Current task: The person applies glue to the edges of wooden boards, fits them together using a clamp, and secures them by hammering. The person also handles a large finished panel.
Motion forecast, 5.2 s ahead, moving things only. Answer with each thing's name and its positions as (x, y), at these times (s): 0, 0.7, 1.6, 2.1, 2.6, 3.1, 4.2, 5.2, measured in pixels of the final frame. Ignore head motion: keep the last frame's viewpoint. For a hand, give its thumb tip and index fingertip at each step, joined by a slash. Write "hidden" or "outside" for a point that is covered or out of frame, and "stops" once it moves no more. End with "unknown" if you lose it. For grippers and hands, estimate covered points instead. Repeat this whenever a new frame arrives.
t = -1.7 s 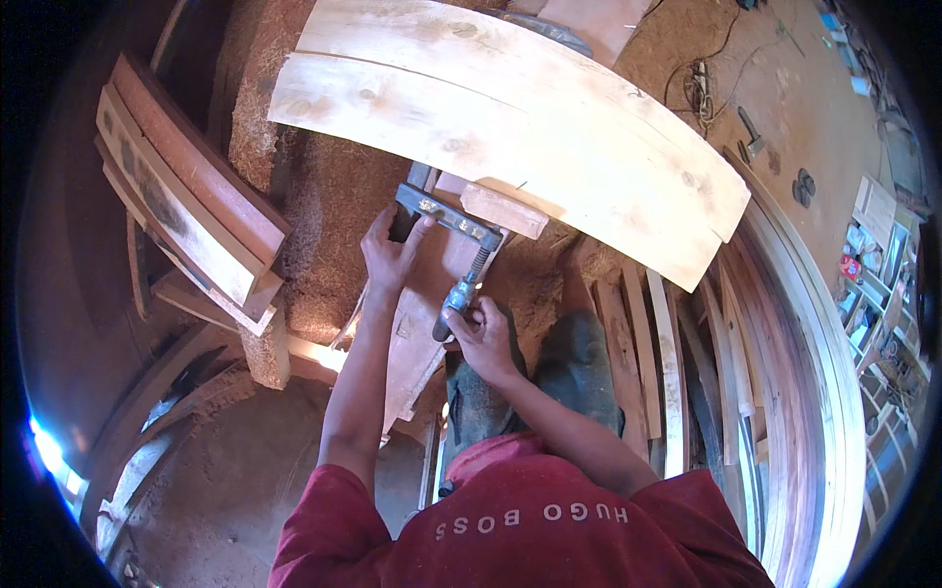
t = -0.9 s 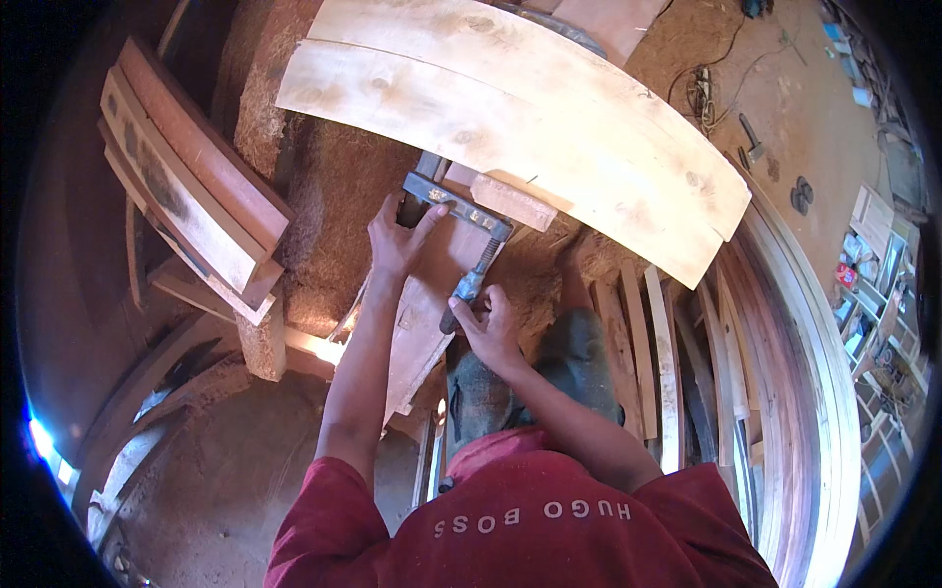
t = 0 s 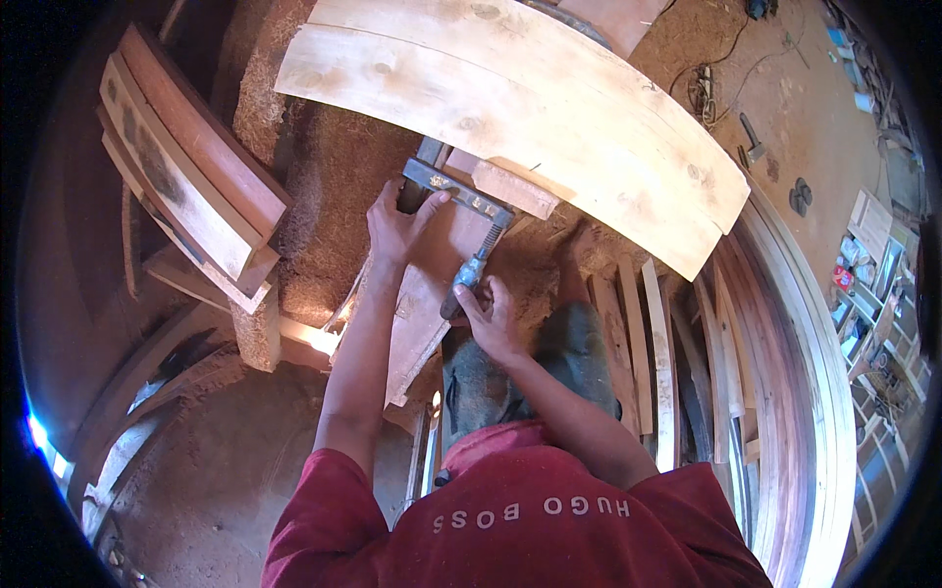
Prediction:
left hand: (446, 196)/(412, 189) (447, 196)/(413, 186) (449, 196)/(414, 188) (446, 196)/(410, 191) (479, 288)/(454, 269) (487, 282)/(477, 281) (503, 284)/(500, 286) (507, 291)/(498, 292)
right hand: (460, 289)/(467, 287) (457, 296)/(464, 292) (452, 301)/(454, 297) (447, 303)/(452, 296) (520, 295)/(517, 295) (653, 243)/(632, 239) (670, 223)/(652, 219) (668, 222)/(652, 221)

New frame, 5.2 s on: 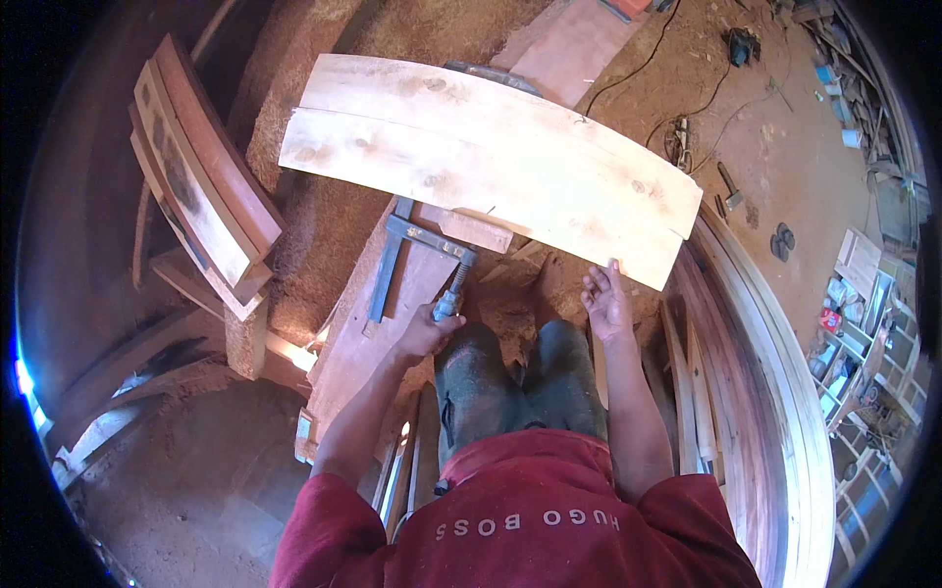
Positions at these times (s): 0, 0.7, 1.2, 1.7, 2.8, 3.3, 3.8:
metal bar clamp: (428, 240) (428, 239) (429, 238) (423, 241) (426, 244) (422, 233) (446, 252)
pair of joined pale wooden boards: (495, 153) (500, 155) (511, 158) (511, 165) (519, 164) stops
left hand: (462, 322)/(456, 324) (462, 319)/(451, 325) (453, 311)/(441, 305) (455, 315)/(442, 322) (454, 307)/(440, 316) (448, 297)/(415, 286) (623, 288)/(615, 271)
right hand: (615, 263)/(602, 263) (615, 265)/(600, 266) (614, 265)/(602, 266) (604, 265)/(594, 268) (597, 264)/(590, 268) (608, 317)/(608, 304) (680, 340)/(680, 338)

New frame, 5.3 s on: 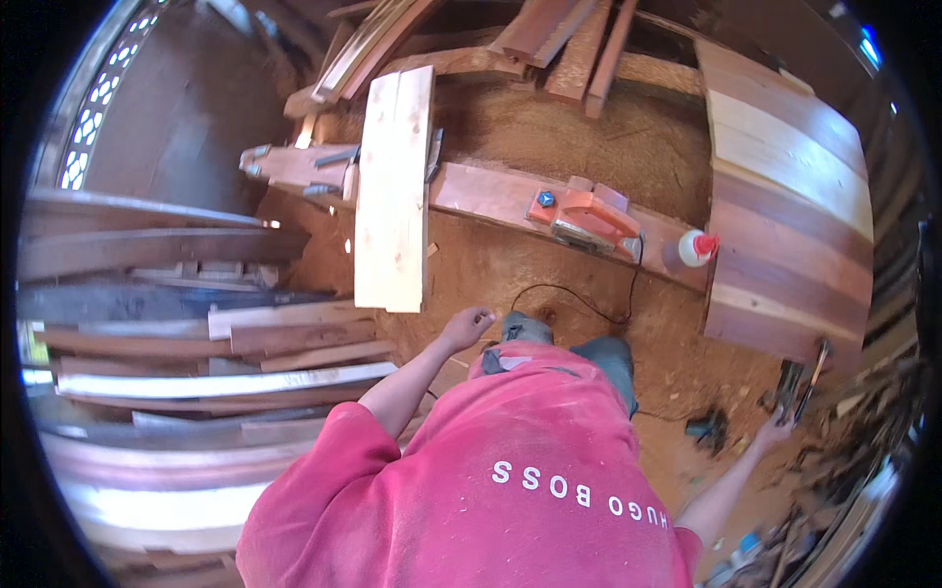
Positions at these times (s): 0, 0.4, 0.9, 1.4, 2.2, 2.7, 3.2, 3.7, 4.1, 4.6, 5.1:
claw hammer with orange handle: (811, 382) (824, 375) (867, 381) (755, 147) (461, 16) (440, 17) outside (433, 57) (433, 39) (430, 63) (426, 66)
left hand: (500, 320)/(494, 319) (531, 361)/(525, 365) (483, 347)/(487, 360) (382, 332)/(402, 325) (388, 311)/(405, 306) (383, 320)/(400, 311) (382, 323)/(400, 314) (380, 329)/(398, 319) (377, 325)/(396, 313) stops
right hand: (784, 410)/(794, 413) (808, 391)/(818, 392) (856, 379)/(851, 383) (744, 177)/(741, 179) (466, 17)/(473, 22) (443, 13)/(448, 17) (439, 2)/(446, 5) (433, 43)/(441, 44) (437, 42)/(445, 47) (428, 35)/(435, 39) (436, 78)/(444, 73)

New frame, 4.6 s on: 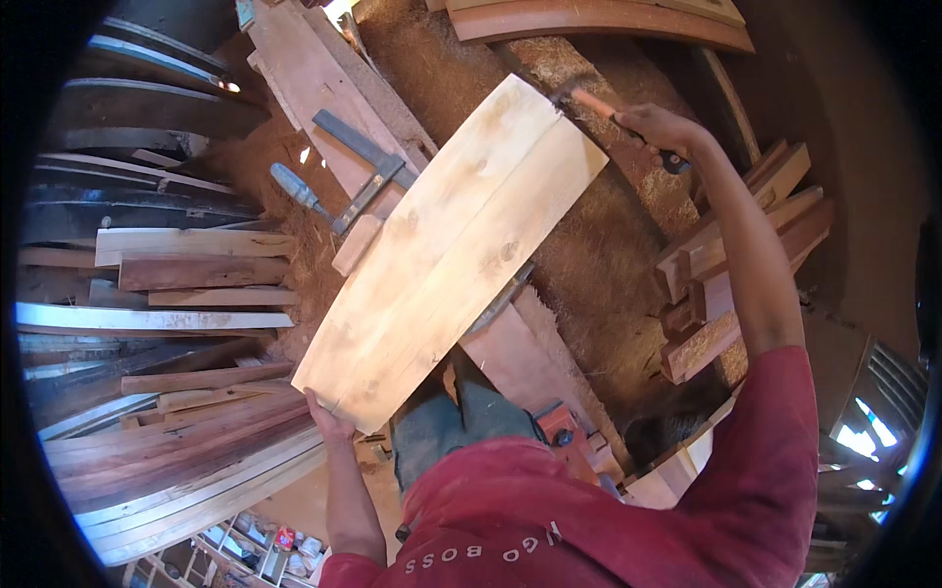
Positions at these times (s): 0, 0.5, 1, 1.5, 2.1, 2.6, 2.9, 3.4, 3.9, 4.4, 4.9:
claw hammer with orange handle: (606, 112) (614, 156) (621, 160) (537, 264) (427, 350) (437, 353) (447, 296) (449, 258) (504, 245) (553, 312) (530, 322)
right hand: (652, 89)/(645, 90) (609, 201)/(620, 193) (600, 203)/(610, 197) (541, 310)/(551, 304) (444, 385)/(450, 372) (448, 388)/(456, 377) (457, 369)/(460, 355) (463, 310)/(473, 301) (498, 307)/(511, 298) (533, 355)/(543, 351) (525, 365)/(535, 358)

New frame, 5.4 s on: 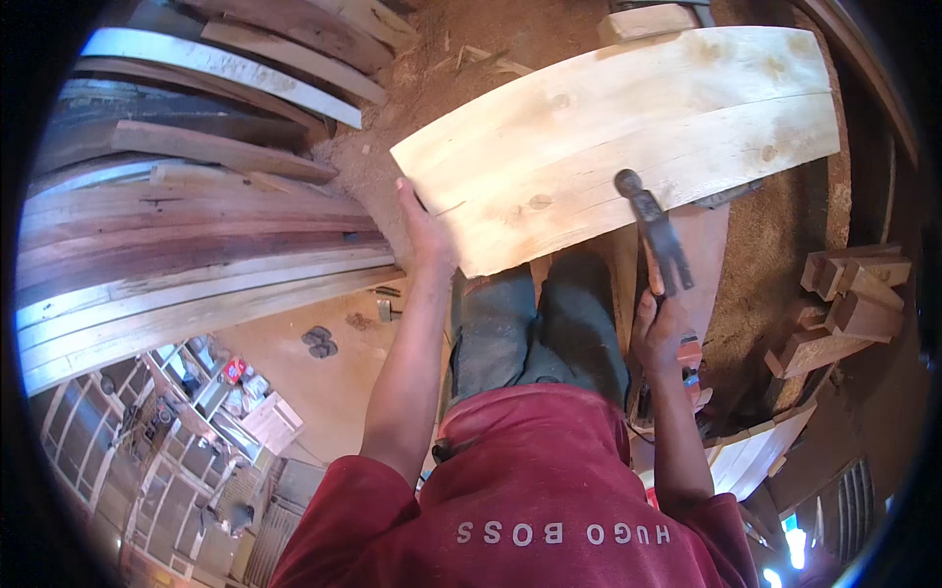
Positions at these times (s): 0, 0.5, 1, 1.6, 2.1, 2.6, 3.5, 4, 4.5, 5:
claw hammer with orange handle: (655, 257) (591, 239) (581, 256) (855, 163) (821, 129) (830, 168) (667, 176) (651, 190) (640, 186) (709, 293)
left hand: (400, 182)/(431, 164) (397, 186)/(431, 173) (395, 189)/(427, 174) (400, 187)/(416, 176) (398, 185)/(419, 174) (399, 186)/(425, 170) (421, 181)/(439, 169) (421, 177)/(444, 170) (415, 178)/(449, 163) (400, 169)/(433, 158)
right hand: (648, 289)/(655, 273) (613, 288)/(625, 272) (604, 299)/(616, 284) (816, 193)/(810, 191) (802, 177)/(803, 177) (798, 215)/(798, 212) (668, 239)/(676, 222) (649, 253)/(658, 237) (640, 250)/(652, 237) (666, 316)/(650, 310)

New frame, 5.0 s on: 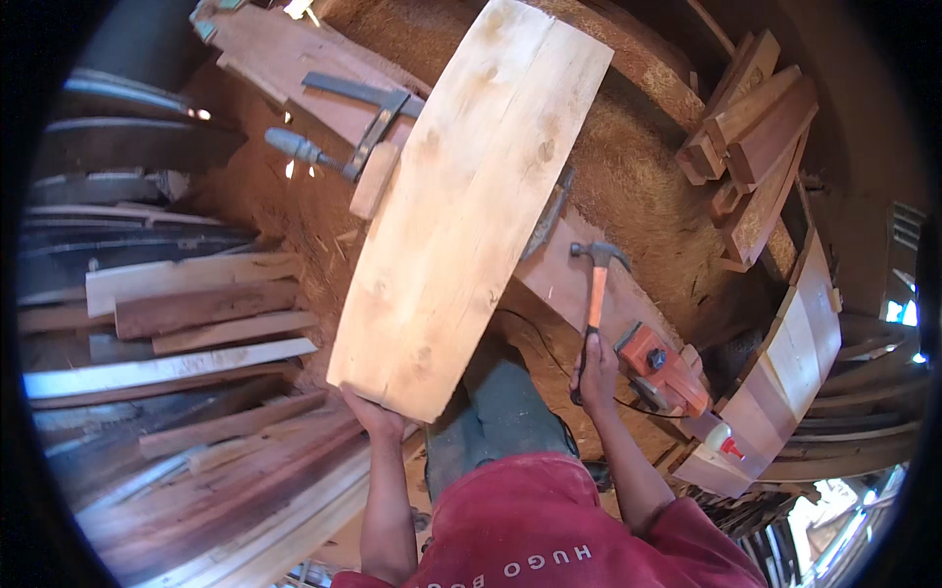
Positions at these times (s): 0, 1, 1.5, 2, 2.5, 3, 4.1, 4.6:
metal bar clamp: (372, 135) (375, 138) (378, 131) (379, 145) (367, 159) (372, 142) (461, 177) (603, 304)
pair of joined pale wooden boards: (462, 210) (462, 210) (462, 210) (462, 210) (449, 227) (455, 212) (520, 219) (538, 238)
small wooden block: (374, 179) (374, 179) (374, 179) (374, 179) (369, 203) (369, 182) (387, 222) (552, 434)
left hand: (341, 385)/(358, 360) (296, 164)/(312, 135) (297, 160)/(305, 146) (395, 93)/(408, 90) (397, 115)/(416, 114) (394, 103)/(410, 105) outside/(492, 48) (903, 209)/(748, 264)
right hand: (593, 336)/(581, 341) (479, 402)/(496, 400) (290, 228)/(295, 227) (316, 144)/(306, 162) (309, 161)/(302, 167) (316, 146)/(313, 149) (444, 446)/(386, 245) (592, 555)/(544, 474)

